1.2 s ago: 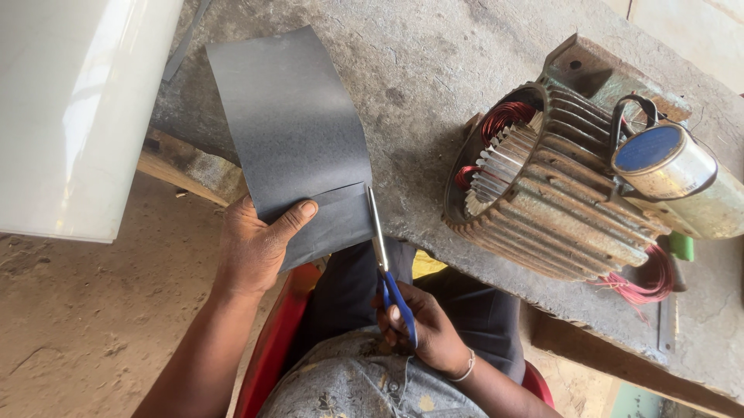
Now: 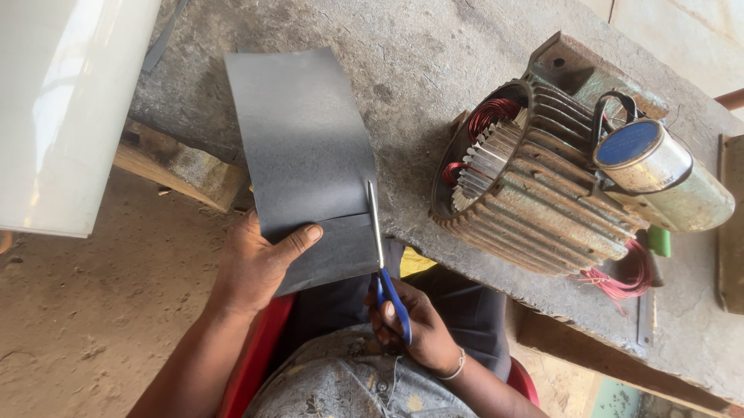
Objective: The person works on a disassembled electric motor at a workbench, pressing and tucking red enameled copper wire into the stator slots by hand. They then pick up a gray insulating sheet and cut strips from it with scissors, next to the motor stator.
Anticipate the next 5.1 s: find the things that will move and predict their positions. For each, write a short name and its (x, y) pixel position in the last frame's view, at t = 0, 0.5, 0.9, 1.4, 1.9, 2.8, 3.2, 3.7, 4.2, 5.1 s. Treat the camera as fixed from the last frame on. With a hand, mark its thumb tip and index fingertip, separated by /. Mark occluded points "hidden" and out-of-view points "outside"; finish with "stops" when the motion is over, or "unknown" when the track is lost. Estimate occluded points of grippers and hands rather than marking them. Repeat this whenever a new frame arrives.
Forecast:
gray insulating sheet: (305, 172) (344, 200) (339, 182) (319, 155) (317, 151) (322, 165) (318, 179) (324, 198) (320, 201) (335, 225)
blue-handled scissors: (382, 267) (412, 288) (406, 280) (407, 286) (404, 278) (401, 277) (398, 271) (400, 274) stops
small gray insulating strip: (345, 221) (349, 229) (340, 201) (345, 191) (349, 180) (355, 189) (352, 191) (359, 216) (356, 216) (365, 236)
left hand: (315, 229)/(313, 212) (308, 206)/(298, 184) (311, 196)/(313, 163) (315, 189)/(300, 165) (329, 196)/(317, 191) (328, 200)/(321, 188) (325, 203)/(317, 191) (332, 227)/(321, 225) (328, 228)/(319, 220) (336, 247)/(330, 238)
right hand: (386, 307)/(367, 304) (420, 332)/(395, 321) (419, 323)/(397, 317) (418, 322)/(397, 320) (413, 311)/(393, 311) (406, 310)/(385, 307) (404, 314)/(387, 306) (411, 324)/(381, 293) (409, 324)/(381, 307) (400, 326)/(380, 298)

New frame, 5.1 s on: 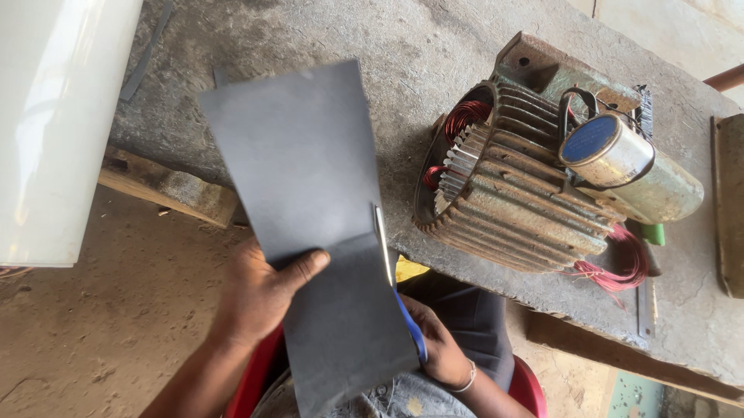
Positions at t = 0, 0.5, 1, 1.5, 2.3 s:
gray insulating sheet: (320, 236) (329, 257) (334, 255) (331, 256) (332, 261)
small gray insulating strip: (351, 245) (358, 262) (344, 192) stops
left hand: (321, 258)/(316, 249) (327, 265)/(315, 238) (314, 199)/(306, 195) stops
right hand: (395, 332)/(375, 305) (397, 328)/(377, 301) (395, 331)/(378, 297) (397, 321)/(377, 297) (394, 316)/(370, 303)

